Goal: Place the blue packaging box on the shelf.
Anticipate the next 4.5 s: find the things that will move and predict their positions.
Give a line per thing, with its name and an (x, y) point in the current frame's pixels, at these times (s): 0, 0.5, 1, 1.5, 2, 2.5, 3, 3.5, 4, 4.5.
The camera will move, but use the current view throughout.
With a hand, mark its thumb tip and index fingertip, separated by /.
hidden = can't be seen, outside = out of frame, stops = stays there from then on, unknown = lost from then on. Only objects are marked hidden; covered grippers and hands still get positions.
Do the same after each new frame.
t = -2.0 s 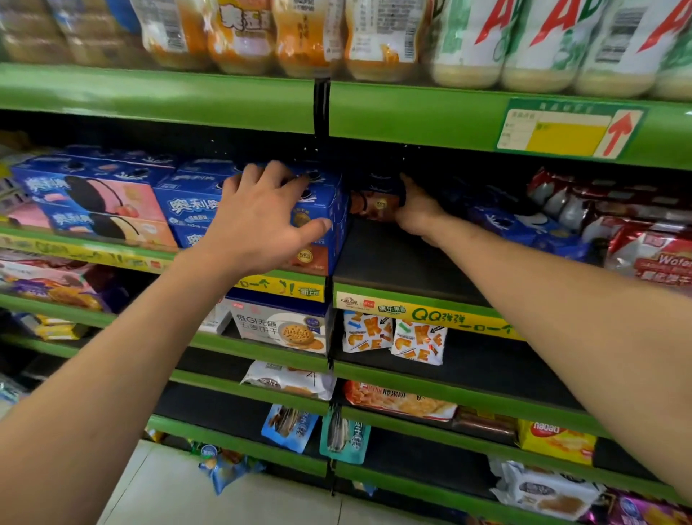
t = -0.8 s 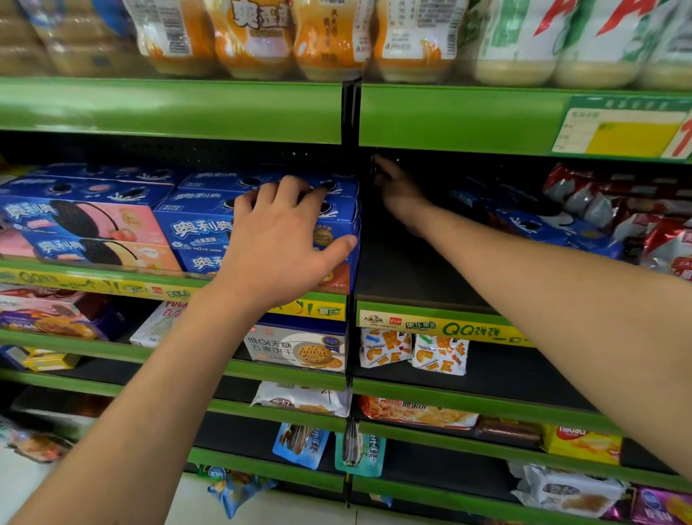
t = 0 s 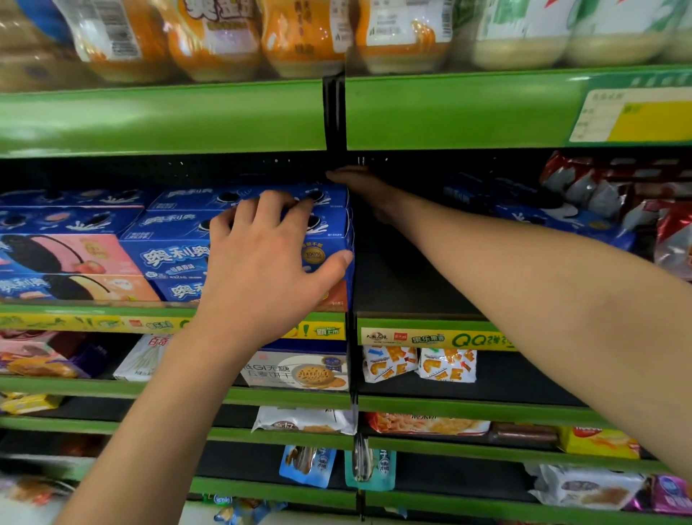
blue and brown Oreo box: (506, 212) (506, 212) (506, 212) (506, 212) (476, 221) (476, 285) (470, 286) (435, 315) (453, 292) (400, 302)
blue original Oreo box: (568, 219) (568, 219) (568, 219) (568, 219) (561, 207) (521, 238) (489, 240) (518, 225) (587, 230) (580, 247)
left hand: (345, 247)/(303, 205) (344, 245)/(304, 206) (345, 246)/(303, 205) (342, 253)/(305, 203) (512, 278)/(497, 254) (474, 300)/(452, 235) (485, 296)/(442, 246) (434, 344)/(398, 311) (436, 291)/(416, 277) (383, 312)/(362, 293)
right hand: (326, 182)/(322, 180) (333, 181)/(323, 183) (335, 179)/(325, 183) (401, 234)/(385, 202) (514, 255)/(521, 211) (575, 258)/(545, 220) (579, 275)/(545, 204) (592, 260)/(594, 203) (687, 281)/outside (666, 304)/outside

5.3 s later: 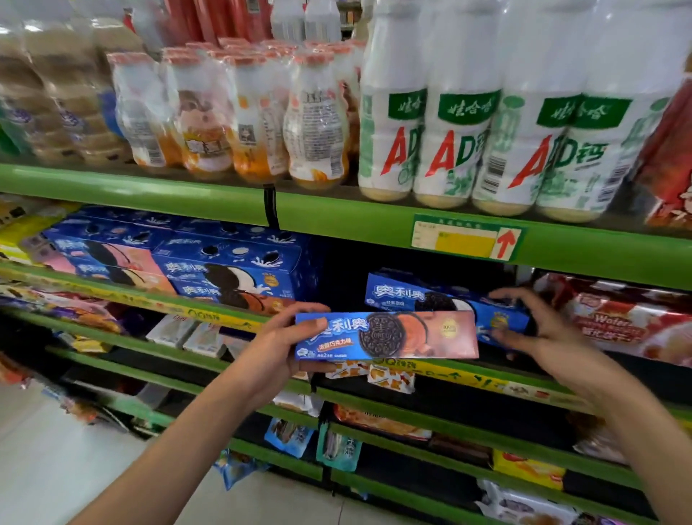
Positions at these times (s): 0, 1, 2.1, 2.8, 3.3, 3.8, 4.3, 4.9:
blue and brown Oreo box: (386, 336) (410, 381) (403, 359) (400, 353) (391, 341) (334, 292) (405, 275) (404, 270)
blue original Oreo box: (446, 305) (464, 303) (475, 332) (485, 329) (490, 306) (481, 310) (460, 335) (456, 328)
left hand: (325, 325)/(330, 312) (376, 369)/(367, 351) (388, 362)/(367, 328) (386, 347)/(374, 323) (371, 341)/(363, 322) (355, 289)/(355, 268) (364, 300)/(368, 266) (391, 310)/(371, 286)
right hand: (487, 335)/(488, 299) (509, 303)/(513, 295) (519, 334)/(521, 315) (533, 334)/(523, 313) (545, 319)/(540, 302) (538, 318)/(538, 293) (494, 342)/(502, 291) (490, 326)/(498, 290)

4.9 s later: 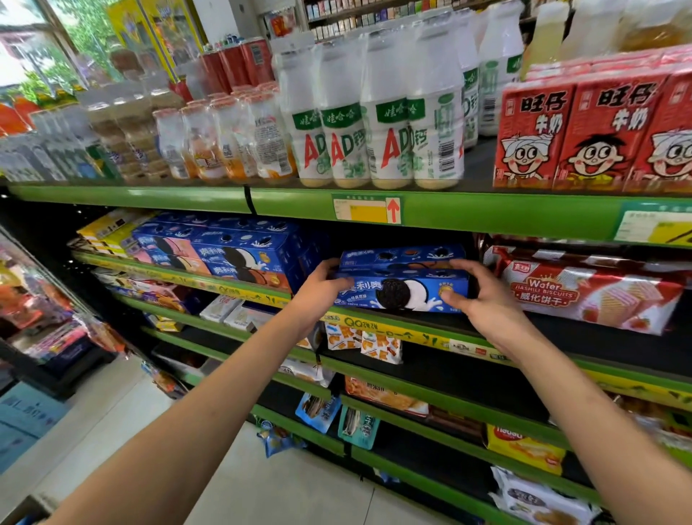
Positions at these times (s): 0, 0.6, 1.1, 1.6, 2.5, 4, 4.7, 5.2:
blue and brown Oreo box: (400, 260) (400, 260) (400, 260) (400, 260) (400, 260) (411, 259) (390, 274) (388, 281)
blue original Oreo box: (400, 290) (398, 291) (393, 292) (394, 264) (317, 225) hidden hidden hidden
left hand: (353, 279)/(344, 262) (333, 300)/(338, 271) (328, 304)/(327, 273) (251, 248)/(252, 236) (271, 233)/(271, 231) (273, 232)/(272, 228) (331, 283)/(320, 255) (331, 294)/(327, 271)
right hand: (439, 292)/(446, 261) (438, 299)/(448, 261) (434, 305)/(441, 265) (425, 267)/(446, 239) (317, 227)/(333, 212) (393, 283)/(402, 239) (427, 280)/(447, 249) (427, 285)/(446, 254)

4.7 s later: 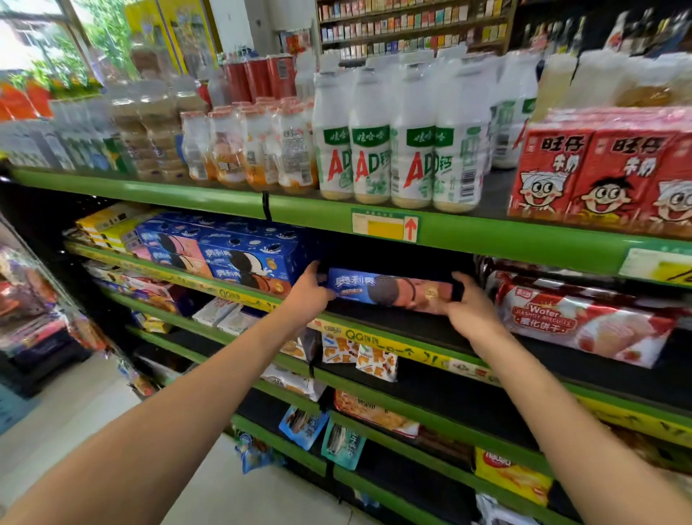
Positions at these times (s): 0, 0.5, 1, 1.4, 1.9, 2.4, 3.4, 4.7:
blue and brown Oreo box: (389, 291) (388, 298) (394, 298) (395, 297) (385, 240) (372, 227) (320, 204) (308, 202)
left hand: (335, 295)/(326, 266) (335, 305)/(331, 283) (286, 241)/(284, 240) (315, 252)/(309, 233) (312, 251)/(305, 216) (314, 251)/(310, 217) (319, 252)/(317, 218) (320, 251)/(318, 216)
right hand: (430, 300)/(450, 272) (430, 304)/(449, 276) (430, 315)/(443, 282) (429, 315)/(439, 281) (400, 254)/(417, 239) (392, 240)/(403, 229) (340, 216)/(346, 204) (329, 218)/(334, 203)

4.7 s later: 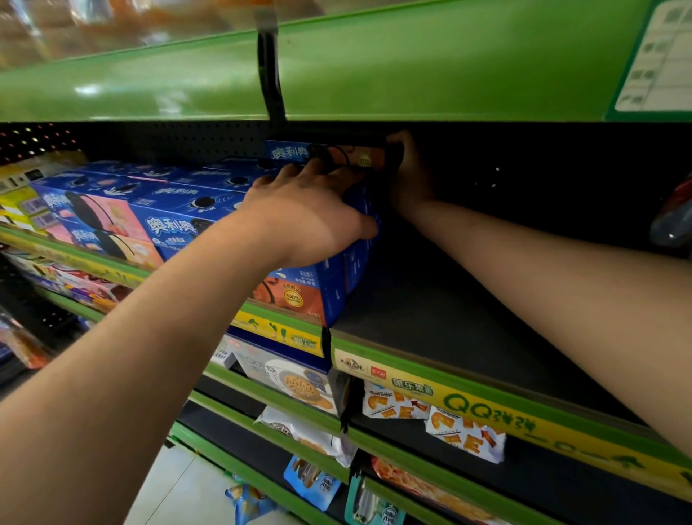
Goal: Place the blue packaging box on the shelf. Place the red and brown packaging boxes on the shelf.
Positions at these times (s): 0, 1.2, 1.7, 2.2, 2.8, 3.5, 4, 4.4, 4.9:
left hand: (376, 220)/(366, 155) (373, 220)/(366, 157) (372, 200)/(352, 166) (296, 213)/(300, 231) outside outside outside outside outside
right hand: (373, 170)/(381, 147) (374, 183)/(386, 150) (392, 208)/(412, 175) (342, 360)/(329, 351) outside outside outside outside outside

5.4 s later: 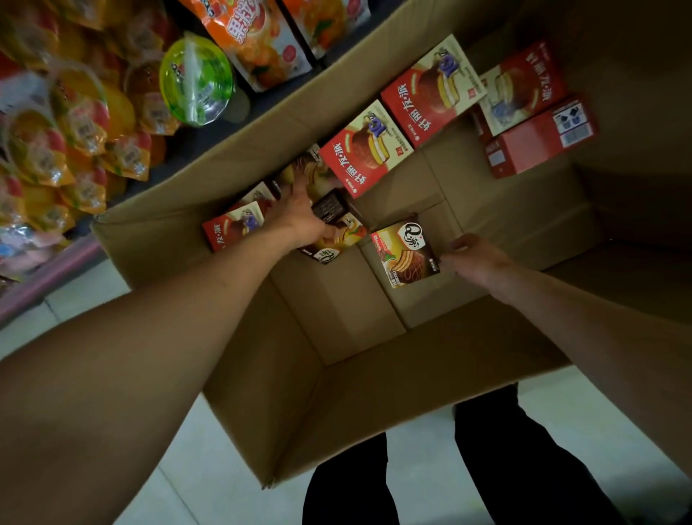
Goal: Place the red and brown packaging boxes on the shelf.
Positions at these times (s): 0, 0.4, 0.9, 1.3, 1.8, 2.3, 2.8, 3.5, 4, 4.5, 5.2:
brown Q cake box: (404, 252) (405, 252) (391, 269) (388, 295) (390, 292) (392, 279) (395, 278) (472, 241) hidden hidden hidden
brown Q cake box: (335, 228) (332, 362) (332, 362) (332, 362) (332, 362) (332, 362) (332, 362) (332, 362) (332, 362) hidden hidden
brown Q cake box: (306, 173) (319, 199) (324, 324) (320, 325) (322, 328) (323, 328) (323, 328) (323, 328) (323, 328) hidden hidden
stack of red choco pie boxes: (367, 148) (367, 148) (367, 148) (367, 148) (367, 148) (367, 148) (377, 153) (412, 223) hidden hidden hidden
left hand: (340, 231)/(300, 168) (344, 204)/(300, 166) (373, 311)/(367, 277) (319, 341)/(314, 297) (332, 334)/(319, 293) (352, 289)/(328, 270) (395, 162)/(367, 135) (421, 199)/(420, 214) unknown
right hand: (441, 257)/(448, 249) (397, 250)/(419, 235) (386, 279)/(398, 263) (391, 296)/(388, 292) (382, 299)/(395, 281) (404, 282)/(416, 262) (386, 275)/(416, 239) (444, 236)/(484, 217) unknown

